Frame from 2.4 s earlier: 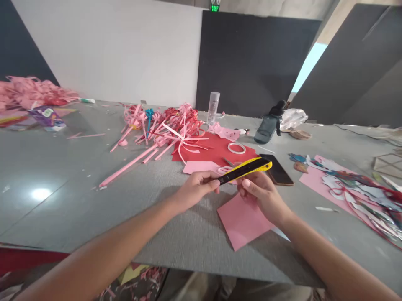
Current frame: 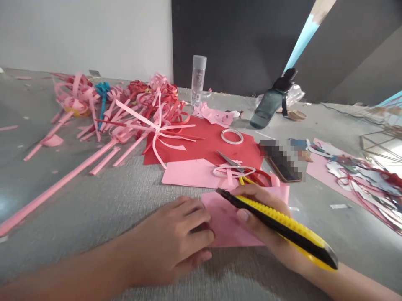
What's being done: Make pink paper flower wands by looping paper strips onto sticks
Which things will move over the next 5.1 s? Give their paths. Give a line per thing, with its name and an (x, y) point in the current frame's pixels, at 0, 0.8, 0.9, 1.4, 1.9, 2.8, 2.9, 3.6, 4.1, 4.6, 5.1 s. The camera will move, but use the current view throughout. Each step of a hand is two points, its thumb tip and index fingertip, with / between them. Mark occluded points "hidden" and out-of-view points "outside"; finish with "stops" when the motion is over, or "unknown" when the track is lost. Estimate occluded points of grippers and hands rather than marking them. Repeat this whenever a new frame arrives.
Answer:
yellow and black utility knife: (278, 224) (271, 219) (270, 216) (273, 205) (255, 183) (250, 187) (249, 187) (251, 184) (249, 184) (251, 184) (253, 192)
pink paper sheet: (245, 219) (240, 222) (239, 221) (237, 219) (234, 212) stops
left hand: (209, 251)/(208, 245) (204, 242)/(209, 239) (202, 238)/(208, 235) (202, 233)/(207, 227) (199, 226)/(206, 220) (197, 222)/(209, 216) (198, 221)/(210, 215) (196, 222)/(209, 215) (196, 222)/(209, 217) (195, 220)/(211, 214) (197, 220)/(208, 217)
right hand: (236, 210)/(232, 198) (233, 219)/(223, 203) (233, 217)/(225, 199) (232, 205)/(228, 197) (234, 185)/(227, 182) (232, 204)/(228, 183) (229, 202)/(224, 178) (217, 198)/(222, 165) (219, 195)/(220, 178) (220, 191)/(222, 180) (219, 196)/(225, 198)

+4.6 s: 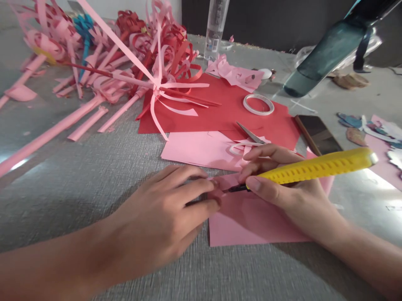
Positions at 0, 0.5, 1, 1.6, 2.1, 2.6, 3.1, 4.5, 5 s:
yellow and black utility knife: (303, 171) (308, 186) (309, 196) (308, 217) (311, 222) (322, 237) (294, 269) (305, 206) (305, 213)
left hand: (202, 210)/(224, 204) (204, 210)/(219, 206) (204, 210)/(214, 210) (204, 210)/(221, 205) (204, 209)/(221, 201) (204, 211)/(223, 199) (204, 210)/(225, 200) (214, 220)/(212, 205) (212, 217)/(216, 203)
right hand: (243, 177)/(246, 160) (241, 184)/(250, 186) (248, 187)/(257, 197) (247, 197)/(245, 207) (248, 199)/(247, 211) (238, 203)/(250, 203) (246, 221)/(252, 222) (268, 208)/(259, 177) (252, 214)/(250, 208)

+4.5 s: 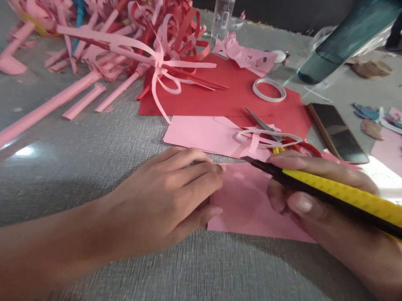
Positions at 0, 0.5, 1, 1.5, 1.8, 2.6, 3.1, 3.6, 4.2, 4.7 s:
yellow and black utility knife: (327, 192) (324, 200) (320, 200) (320, 201) (321, 202) (323, 205) (316, 204) (314, 211) (314, 207) (322, 196)
left hand: (219, 206)/(217, 191) (216, 203)/(221, 190) (216, 202)/(224, 192) (216, 203)/(222, 197) (214, 205)/(221, 199) (217, 205)/(225, 181) (216, 203)/(224, 183) (214, 205)/(224, 184) (215, 205)/(222, 197) (214, 202)/(221, 200)
right hand: (281, 194)/(271, 162) (261, 200)/(259, 194) (256, 199)/(257, 197) (260, 200)/(263, 198) (262, 200)/(266, 200) (265, 206)/(265, 202) (265, 199)/(258, 194) (262, 208)/(261, 199) (263, 205)/(264, 201) (268, 195)/(272, 198)

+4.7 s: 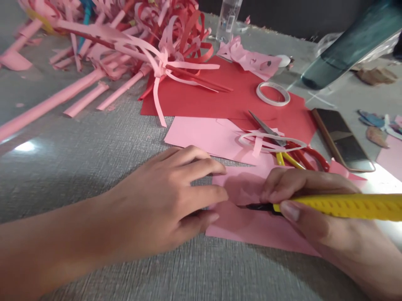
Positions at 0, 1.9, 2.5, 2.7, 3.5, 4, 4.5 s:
yellow and black utility knife: (330, 207) (330, 254) (320, 258) (326, 250) (318, 254) (315, 266) (311, 276)
pink paper sheet: (271, 208) (278, 204) stops
left hand: (214, 207)/(221, 205) (212, 207)/(233, 193) stops
right hand: (271, 202)/(276, 206) (270, 212)/(274, 216) (270, 218)/(267, 224) (278, 211)/(275, 215) (269, 214)/(271, 218) (276, 226)/(275, 234) (268, 236)/(277, 245)

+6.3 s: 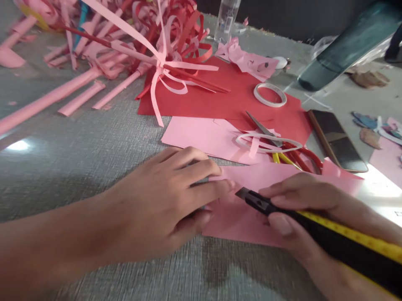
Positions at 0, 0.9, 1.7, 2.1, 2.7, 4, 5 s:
yellow and black utility knife: (323, 236) (329, 207) (342, 205) (348, 209) (347, 220) (342, 198) (301, 154)
pink paper sheet: (271, 203) (267, 206) (269, 207) (270, 207) (271, 208) (274, 207) (261, 215)
left hand: (209, 205)/(229, 192) (208, 207)/(223, 193) (206, 205)/(227, 177) (207, 206)/(225, 178) (209, 206)/(224, 193) (209, 214)/(228, 203) (205, 207)/(220, 200)
right hand: (264, 215)/(273, 204) (262, 200)/(268, 205) (267, 193)/(273, 201) (265, 203)/(271, 204) (265, 207)/(268, 201) (340, 204)/(277, 177) (241, 171)/(248, 169)

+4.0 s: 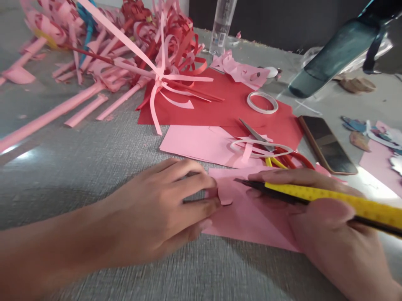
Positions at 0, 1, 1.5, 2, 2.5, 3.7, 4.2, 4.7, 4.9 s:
yellow and black utility knife: (317, 199) (284, 159) (285, 160) (283, 162) (281, 164) (286, 169) (298, 168) (289, 177) (287, 179)
pink paper sheet: (264, 209) (252, 217) (252, 220) (252, 220) (251, 220) (254, 221) (254, 216) (253, 218) (251, 217)
left hand: (204, 217)/(222, 206) (201, 211)/(215, 204) (202, 209)/(211, 206) (202, 208)/(209, 210) (200, 210)/(209, 210) (201, 209)/(211, 205) (200, 202)/(208, 203) stops
right hand: (313, 204)/(265, 181) (233, 176)/(240, 174) (229, 177)/(239, 174) (231, 182)/(239, 175) (230, 183)/(239, 177) (228, 177)/(240, 179) (259, 166)/(250, 162) (238, 179)/(243, 188) (237, 181)/(243, 189)

